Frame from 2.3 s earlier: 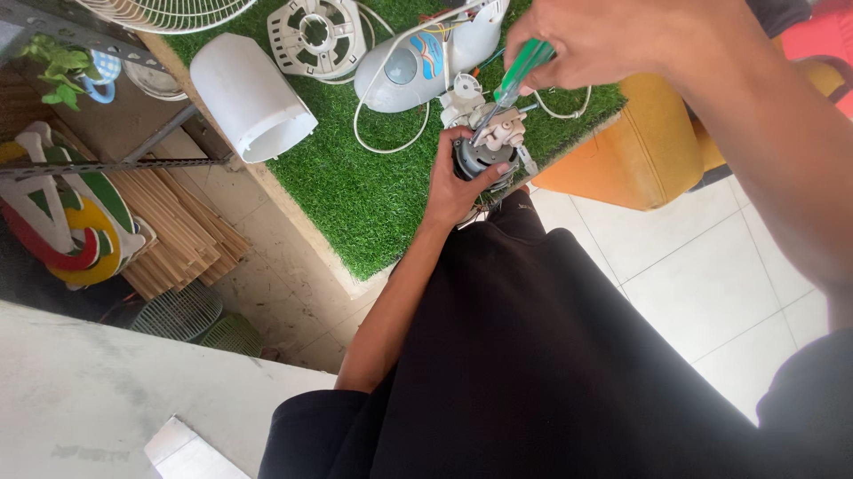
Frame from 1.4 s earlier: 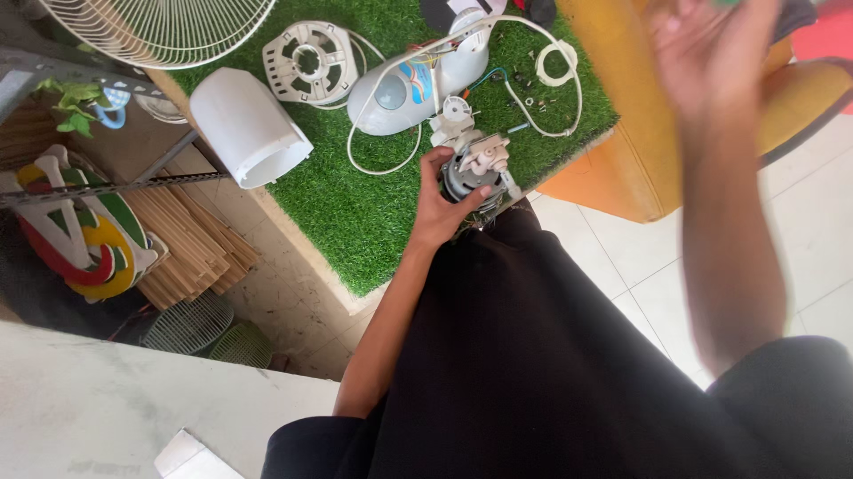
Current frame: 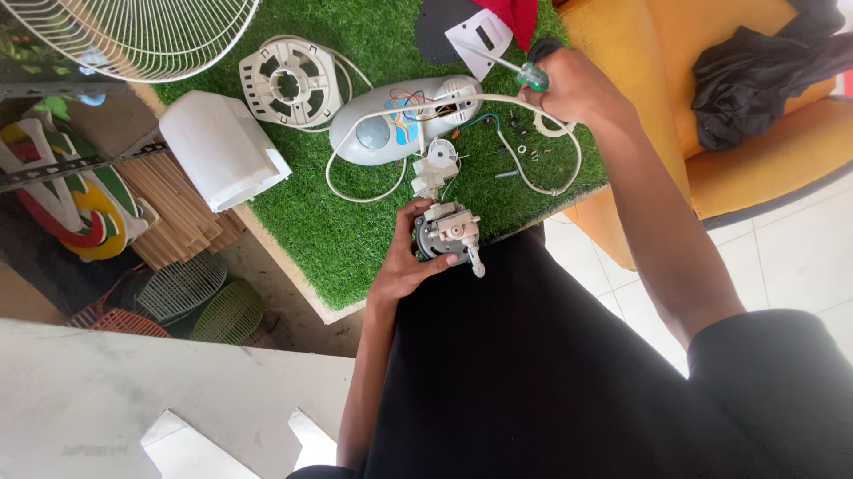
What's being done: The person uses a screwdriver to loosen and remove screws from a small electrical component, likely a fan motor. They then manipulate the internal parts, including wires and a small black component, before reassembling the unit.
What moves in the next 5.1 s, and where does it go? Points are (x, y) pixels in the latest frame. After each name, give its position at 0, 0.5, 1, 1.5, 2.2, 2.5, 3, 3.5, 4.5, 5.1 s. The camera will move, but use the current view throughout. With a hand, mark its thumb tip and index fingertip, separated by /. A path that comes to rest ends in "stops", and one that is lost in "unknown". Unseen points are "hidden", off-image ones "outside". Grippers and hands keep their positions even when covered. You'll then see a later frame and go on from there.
green-handled screwdriver: (517, 71) (570, 59) (453, 88) (446, 46) (458, 23) (463, 21) (533, 168) (531, 241) (519, 276) (504, 290)
metal fan motor with gearbox: (446, 234) (444, 234) (444, 237) (387, 257) (398, 248) (403, 250) (415, 246) (414, 252) (392, 256) (393, 253)
grey fan base with blue sticker: (397, 121) (397, 121) (400, 126) (375, 99) (384, 102) (386, 105) (384, 134) stops
left hand: (455, 260)/(428, 202) (453, 259)/(427, 201) (452, 253)/(425, 204) (349, 278)/(359, 228) (364, 259)/(371, 221) (367, 258)/(378, 221) (376, 244)/(397, 213) (373, 259)/(403, 224) (346, 256)/(410, 230) (354, 247)/(413, 230)
right hand: (525, 99)/(535, 89) (539, 99)/(535, 79) (460, 135)/(446, 82) (434, 95)/(439, 43) (451, 63)/(470, 40) (452, 55)/(473, 32) (506, 198)/(502, 194) (498, 277)/(491, 247) (467, 302)/(467, 288) (464, 303)/(462, 289)

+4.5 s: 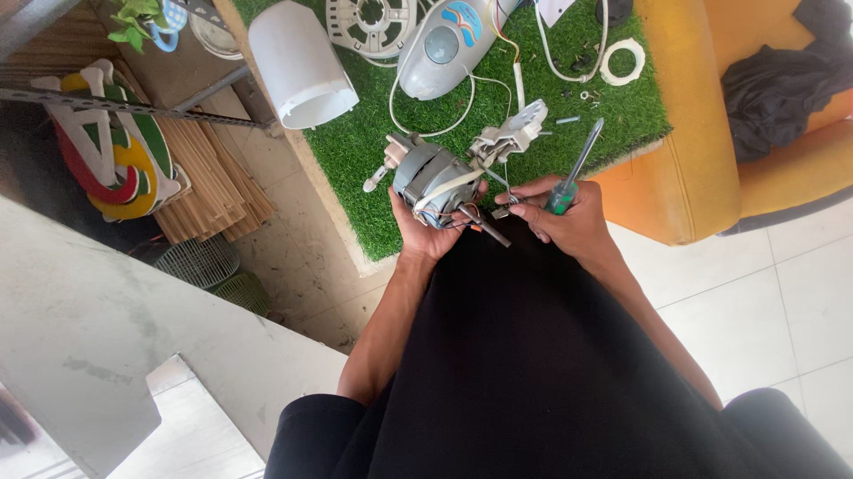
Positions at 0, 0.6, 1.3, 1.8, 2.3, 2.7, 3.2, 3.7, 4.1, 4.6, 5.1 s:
green-handled screwdriver: (573, 177) (554, 198) (574, 203) (570, 170) (552, 191) (520, 175) (522, 180) (515, 167) (503, 155) (514, 152) (518, 154)
metal fan motor with gearbox: (433, 182) (434, 180) (438, 196) (475, 215) (493, 203) (491, 189) (486, 190) (482, 184) (478, 170) stops
left hand: (387, 178)/(453, 157) (395, 172)/(456, 157) (387, 177)/(438, 146) (465, 226)/(461, 166) (494, 231)/(502, 167) (485, 210)/(499, 158) (478, 205)/(491, 167) (476, 191)/(480, 170) (477, 181)/(474, 157) (479, 170)/(478, 155) (483, 180)/(484, 164)
right hand: (517, 208)/(517, 196) (511, 214)/(510, 201) (521, 226)/(524, 211) (518, 209)/(519, 178) (510, 246)/(510, 184) (507, 224)/(499, 176) (492, 223)/(501, 184) (495, 219)/(496, 178) (496, 208)/(488, 165) (495, 200)/(493, 164) (496, 196)/(495, 167)

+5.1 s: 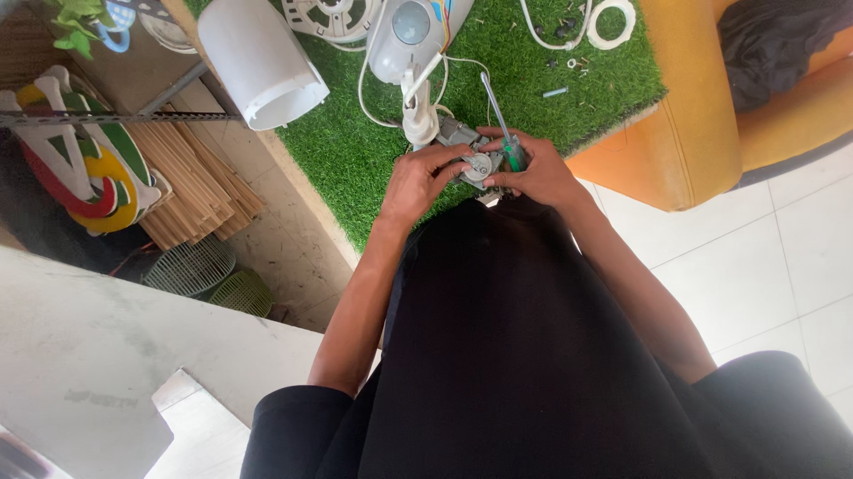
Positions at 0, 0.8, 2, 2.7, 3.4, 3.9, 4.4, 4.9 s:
green-handled screwdriver: (505, 134) (512, 138) outside (551, 109) (499, 163) (493, 148) (505, 133) (582, 91)
left hand: (468, 168)/(468, 149) (487, 197)/(485, 171) (482, 187)/(485, 166) (480, 185)/(485, 155) (480, 187)/(478, 154) (480, 186)/(479, 155) (479, 184)/(482, 158) (479, 185)/(481, 161)
right hand: (484, 182)/(481, 150) (490, 184)/(486, 153) (577, 19)/(587, 13) (505, 148)/(507, 145) (488, 170)/(489, 155) (488, 165)/(483, 153) (498, 161)/(492, 141) (586, 86)/(596, 53)

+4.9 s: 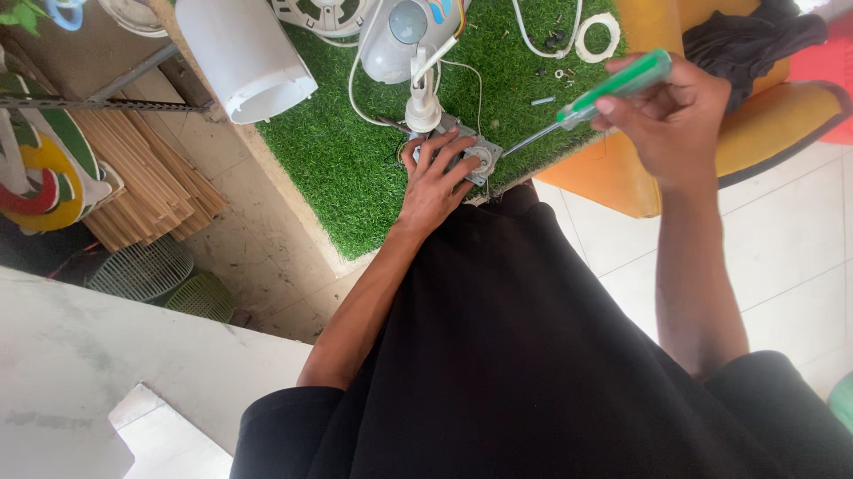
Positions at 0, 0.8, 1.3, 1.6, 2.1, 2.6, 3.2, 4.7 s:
green-handled screwdriver: (593, 104) (491, 126) (550, 129) (501, 166) (491, 170) (482, 165) (482, 156) (497, 158)
right hand: (598, 100)/(610, 69) (488, 142)/(488, 126) (510, 148)/(514, 133) (482, 180)/(489, 163) (487, 181)/(490, 163) (493, 184)/(488, 161) (480, 176)/(485, 160) (475, 168)/(481, 159)

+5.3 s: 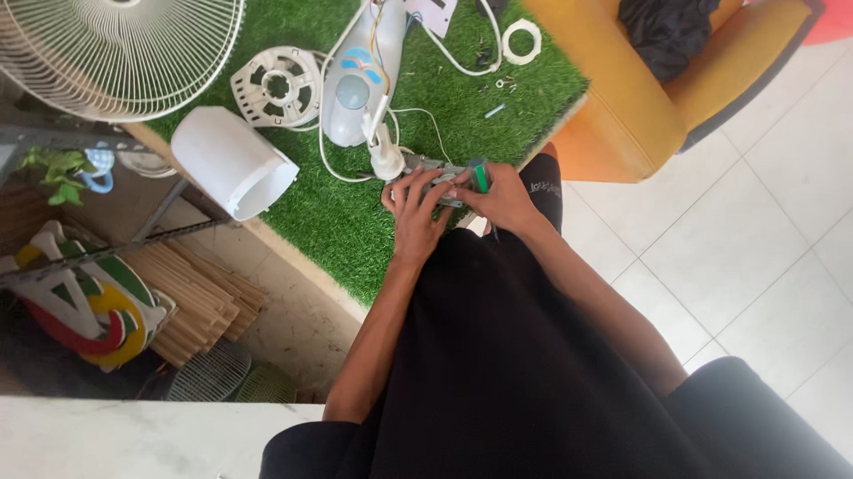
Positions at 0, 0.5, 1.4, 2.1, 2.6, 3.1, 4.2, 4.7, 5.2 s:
green-handled screwdriver: (481, 182) (484, 181) (486, 186) (487, 187) (488, 187) (490, 182) (457, 133) (439, 138) (415, 145)
right hand: (453, 191)/(457, 183) (453, 194)/(457, 183) (455, 195)/(461, 184) (457, 195)/(459, 183) (457, 195)/(458, 177) (461, 189)/(466, 180) (433, 139)/(438, 132) (413, 150)/(418, 141) (391, 166)/(406, 159)

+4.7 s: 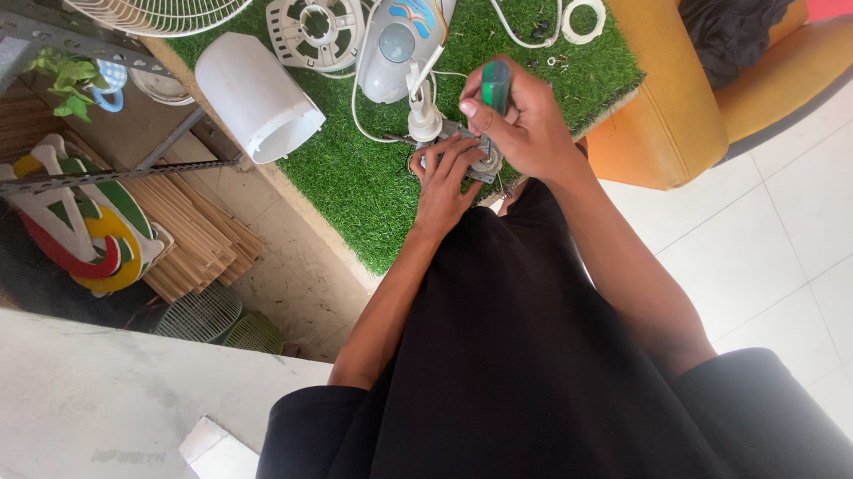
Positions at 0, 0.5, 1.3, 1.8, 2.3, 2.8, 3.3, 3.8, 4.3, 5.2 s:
green-handled screwdriver: (494, 98) (469, 101) (462, 112) (509, 130) (517, 156) hidden hidden hidden (517, 147) hidden
right hand: (465, 107)/(470, 99) (440, 120)/(455, 116) (443, 135)/(453, 90) (508, 150)/(508, 117) (528, 167)/(526, 136) (500, 175)/(511, 144) (505, 171)/(497, 157) (495, 169)/(507, 146) (506, 183)/(492, 157) (548, 162)/(525, 149)

